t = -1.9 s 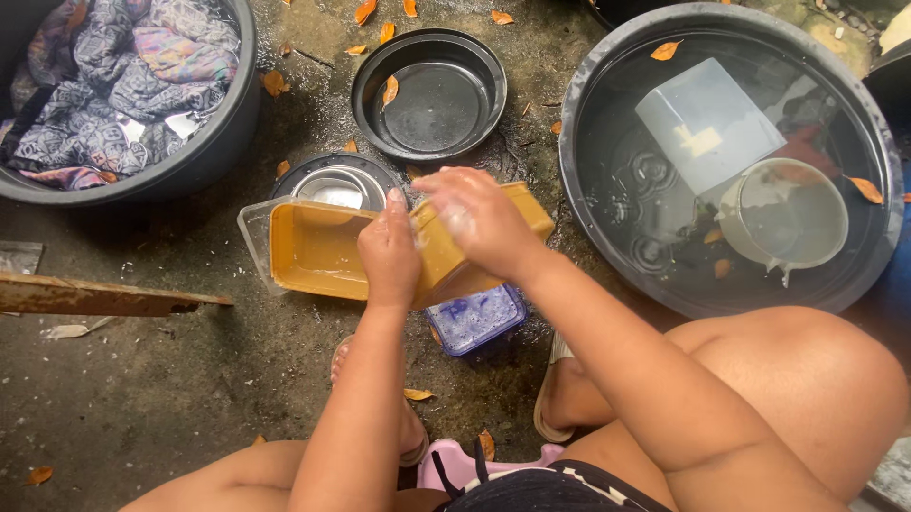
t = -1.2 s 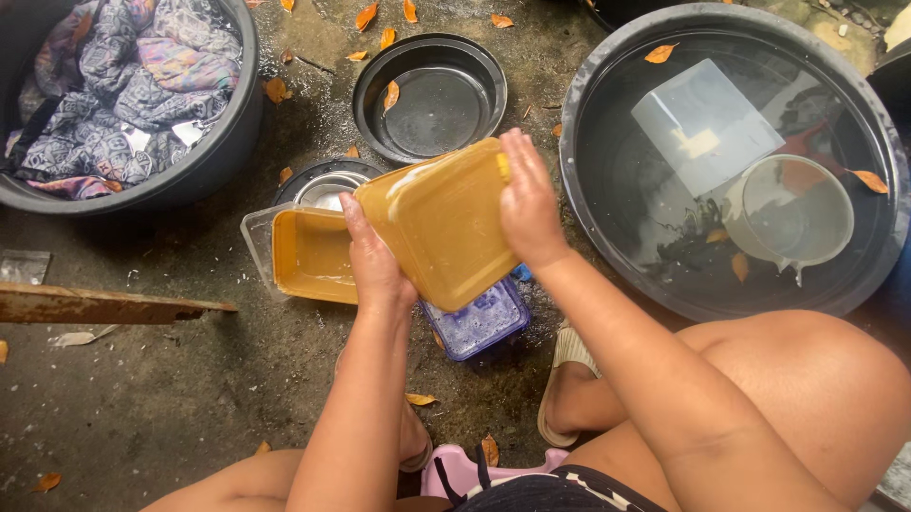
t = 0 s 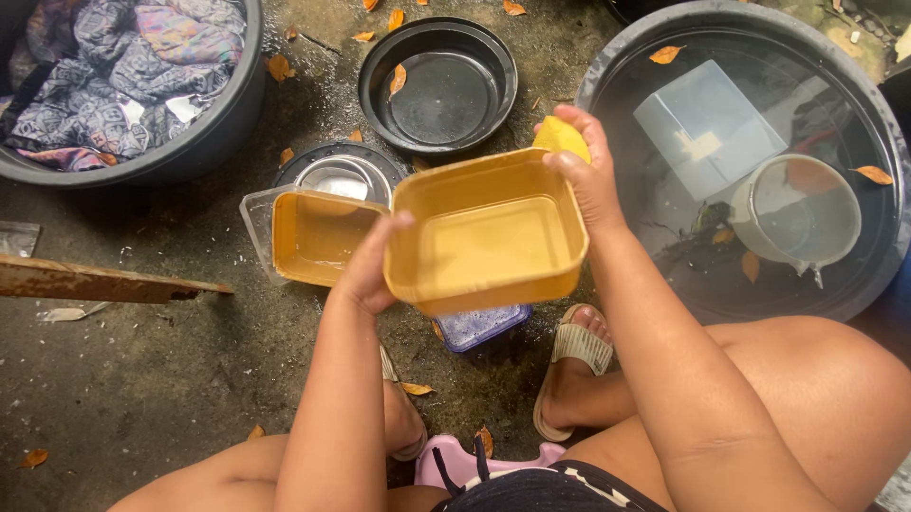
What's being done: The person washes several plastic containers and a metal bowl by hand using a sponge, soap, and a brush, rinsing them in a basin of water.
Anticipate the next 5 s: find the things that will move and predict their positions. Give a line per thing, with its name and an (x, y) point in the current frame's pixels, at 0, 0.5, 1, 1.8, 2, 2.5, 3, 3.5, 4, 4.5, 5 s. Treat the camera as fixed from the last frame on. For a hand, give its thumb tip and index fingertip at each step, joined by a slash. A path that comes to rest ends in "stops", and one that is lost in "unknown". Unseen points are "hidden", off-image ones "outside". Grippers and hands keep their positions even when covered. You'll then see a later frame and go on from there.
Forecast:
yellow plastic container: (487, 232) (444, 209) (423, 202) (437, 141) (489, 141) (582, 177) (548, 161) (510, 196) (471, 224) (429, 206) (474, 215)
yellow sponge: (561, 141) (501, 142) (444, 221) (473, 149) (525, 152) (606, 185) (582, 181) (546, 224) (477, 199) (429, 243) hidden
blue scrub brush: (530, 265) (530, 265) (522, 255) (595, 154) (709, 216) outside (697, 452) hidden hidden hidden hidden
left hand: (395, 218)/(416, 214) (380, 234)/(386, 208) (365, 233)/(361, 212) (389, 185)/(400, 167) (429, 179)/(453, 160) (516, 203)/(534, 181) (482, 184)/(498, 171) (452, 199)/(425, 161) (409, 218)/(383, 192) (368, 209)/(350, 182) (410, 202)/(395, 177)
right hand: (548, 159)/(556, 119) (474, 168)/(485, 128) (544, 253)/(549, 245) (626, 163)/(638, 152) (785, 246)/(793, 246) outside (690, 460)/(687, 476) (537, 231)/(566, 190) (468, 200)/(473, 194) (429, 220)/(437, 212) (432, 220)/(439, 219)

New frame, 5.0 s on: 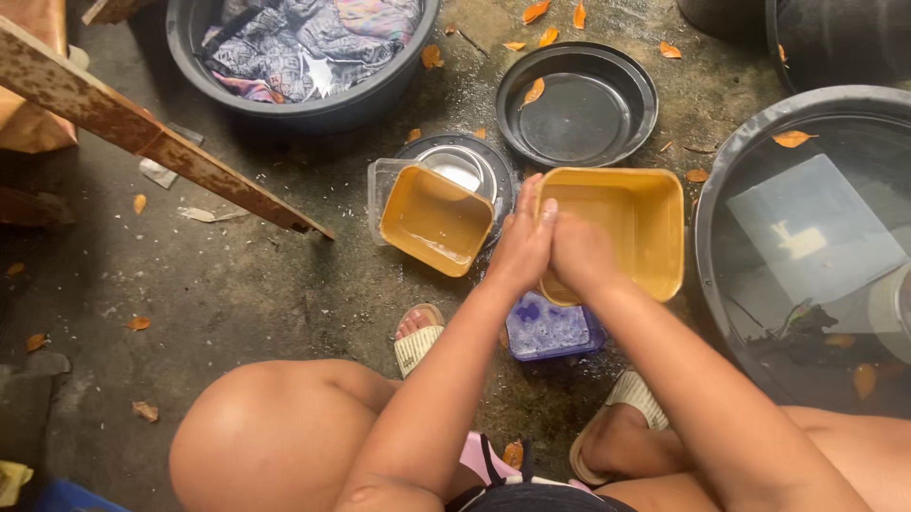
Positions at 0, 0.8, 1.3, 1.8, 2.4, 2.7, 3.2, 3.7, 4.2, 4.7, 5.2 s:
yellow plastic container: (609, 235) (609, 240) (634, 241) (591, 231) (546, 220) (567, 249) (557, 209) (569, 207) (572, 223) (564, 197) (627, 234)
yellow sponge: hidden hidden (612, 191) (522, 261) (525, 213) (545, 235) (617, 215) (563, 317) (582, 314) (592, 302) (565, 210)
left hand: (552, 202)/(540, 173) (538, 198)/(532, 172) (566, 204)/(567, 179) (518, 193)/(516, 169) (497, 189)/(485, 171) (524, 207)/(512, 190) (511, 178)/(501, 158) (514, 180)/(501, 165) (522, 194)/(511, 178) (516, 179)/(503, 162) (561, 190)/(555, 169)
right hand: (552, 224)/(558, 225) (529, 239)/(535, 211) (619, 199)/(628, 176) (524, 268)/(532, 261) (642, 226)/(629, 236) (544, 253)/(553, 229) (624, 227)/(632, 215) (563, 348)/(551, 326) (565, 339)/(568, 314) (589, 306)/(569, 298) (562, 244)/(564, 227)

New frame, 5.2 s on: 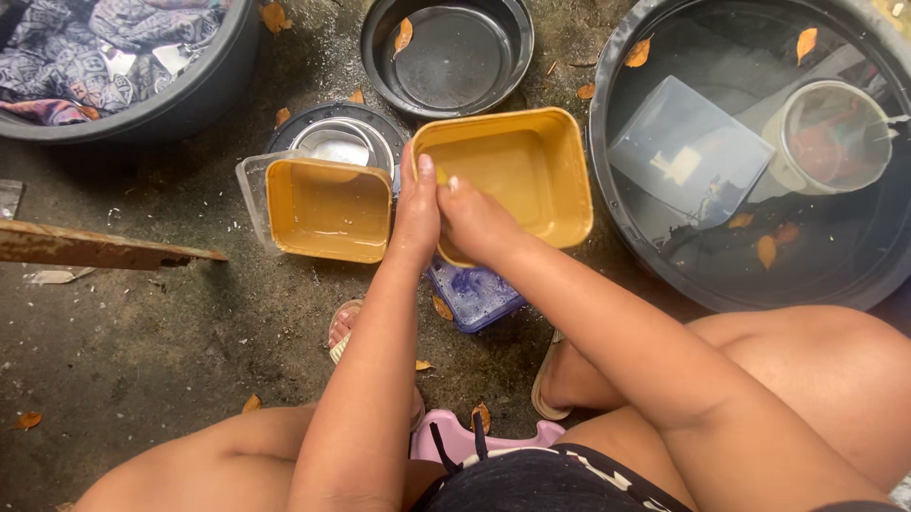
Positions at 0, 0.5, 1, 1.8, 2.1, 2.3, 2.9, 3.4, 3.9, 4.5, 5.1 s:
yellow plastic container: (501, 183) (478, 187) (456, 196) (474, 201) (439, 195) (457, 200) (461, 201) (421, 145) (446, 165) (470, 231) (451, 161)
yellow sponge: (438, 176) (420, 186) (440, 248) (451, 239) (455, 236) (422, 252) (483, 185) (549, 113) (500, 125) (474, 152) (527, 67)
left hand: (418, 158)/(411, 137) (398, 166)/(388, 143) (373, 167)/(374, 144) (404, 163)/(400, 141) (360, 163)/(359, 138) (375, 171)/(371, 153) (407, 171)/(397, 146) (335, 162)/(344, 156) (461, 174)/(452, 146) (435, 167)/(427, 204) (352, 126)/(399, 134)
right hand: (446, 211)/(444, 193) (437, 198)/(432, 180) (456, 250)/(465, 247) (510, 186)/(507, 170) (464, 237)/(472, 233) (423, 250)/(422, 236) (495, 239)/(502, 230) (552, 116)/(541, 91) (498, 148)/(489, 103) (450, 147)/(463, 167) (518, 62)/(507, 64)

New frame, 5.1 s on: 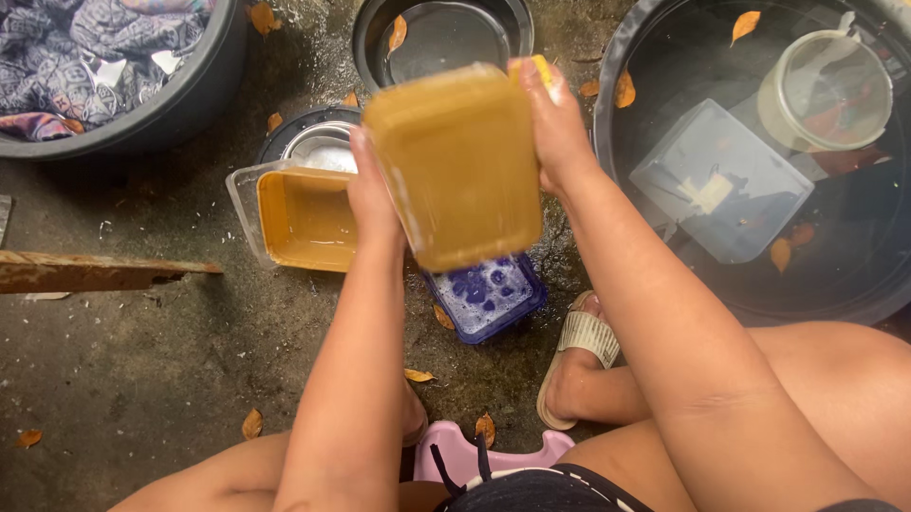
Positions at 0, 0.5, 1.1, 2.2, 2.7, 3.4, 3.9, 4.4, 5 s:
yellow plastic container: (455, 168) (485, 122) (500, 82) (503, 155) stops
yellow plastic container: (317, 219) (317, 219) (317, 219) (317, 219) (317, 219) (336, 228) (363, 201) (414, 202) (471, 208)
yellow sponge: (538, 73) (417, 133) (545, 151) (488, 273) (488, 273) (477, 286) (486, 307) (456, 229) (467, 161)
left hand: (351, 132)/(401, 139) (387, 123)/(423, 124) (509, 112)/(507, 99) (463, 202)/(462, 190) (505, 210)/(515, 216) (346, 272)/(338, 282) (336, 241)/(312, 230) (365, 228)/(357, 178) (411, 200)/(397, 169)
right hand: (528, 67)/(516, 66) (434, 147)/(420, 112) (539, 144)/(538, 136) (685, 126)/(674, 133) (516, 237)/(507, 247) (478, 293)/(484, 289) (484, 321)/(481, 295) (449, 240)/(464, 216) (469, 184)/(464, 177)

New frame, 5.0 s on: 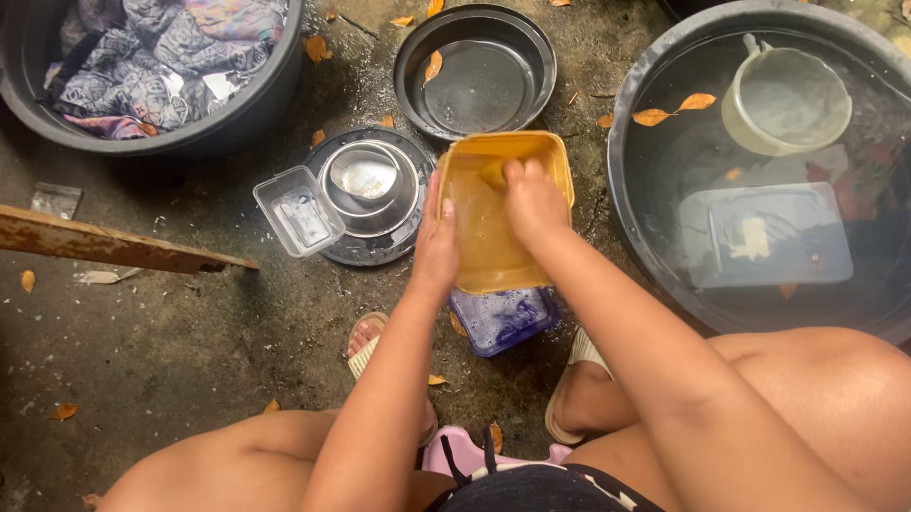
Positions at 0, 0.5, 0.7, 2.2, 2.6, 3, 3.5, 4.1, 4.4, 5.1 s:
yellow plastic container: (501, 213) (526, 223) (501, 212) (517, 215) (517, 212) (483, 203) (532, 230) (481, 214) (498, 213) (506, 223)
yellow sponge: (498, 172) (521, 178) hidden (519, 182) (499, 219) (480, 253) (477, 260) (474, 269) (460, 256) (464, 259)
left hand: (448, 202)/(436, 175) (486, 214)/(476, 182) (461, 206)/(447, 170) (472, 198)/(459, 169) (469, 194)/(457, 163) (423, 195)/(418, 170) (482, 215)/(467, 191) (426, 201)/(418, 176) (434, 202)/(438, 192) (470, 208)/(456, 181)
right hand: (499, 194)/(495, 186) (529, 194)/(527, 187) (516, 232)/(517, 233) (524, 207)/(522, 199) (534, 187)/(531, 175) (497, 275)/(494, 257) (493, 214)/(489, 202) (488, 271)/(494, 268) (455, 261)/(450, 248) (526, 223)/(531, 217)

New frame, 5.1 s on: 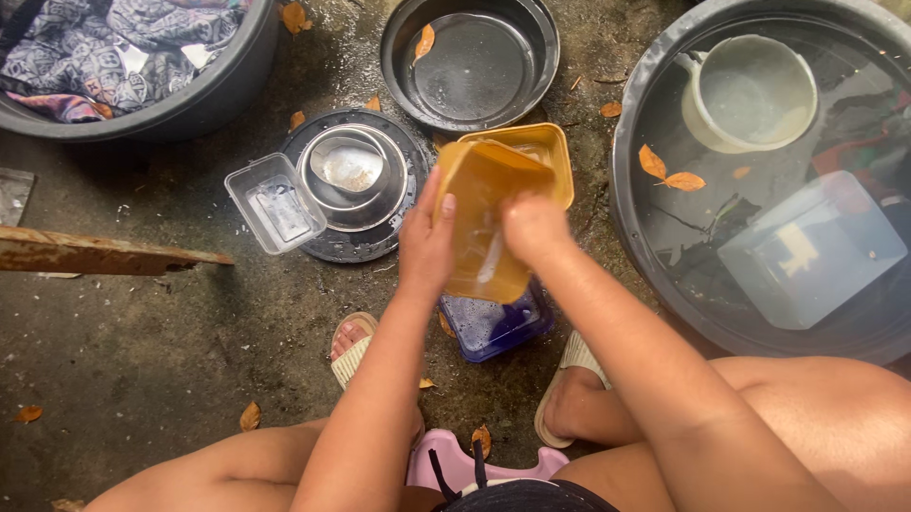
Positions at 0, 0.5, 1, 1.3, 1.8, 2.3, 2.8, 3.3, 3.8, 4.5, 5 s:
yellow plastic container: (491, 220) (459, 191) (460, 246) (449, 237) (457, 223) (471, 221) (444, 218) (473, 228) (464, 219) (456, 187) (431, 204)
yellow sponge: (447, 256) (451, 260) (491, 168) (474, 180) (480, 175) (536, 151) (488, 173) (529, 151) (465, 166) (559, 105) (483, 164)
left hand: (453, 204)/(438, 174) (396, 177)/(400, 164) (426, 183)/(420, 217) (386, 168)/(398, 212) (398, 170)/(414, 211) (358, 170)/(377, 217) (386, 169)/(405, 202) (379, 171)/(395, 211) (421, 170)/(430, 197) (337, 172)/(383, 167) (332, 189)/(377, 166)
right hand: (511, 218)/(516, 212) (444, 281)/(439, 261) (448, 206)/(462, 176) (455, 193)/(453, 172) (470, 164)/(458, 151) (493, 147)/(502, 161) (468, 150)/(472, 151) (498, 145)/(499, 156) (433, 174)/(443, 150) (526, 107)/(525, 88) (455, 194)/(468, 128)

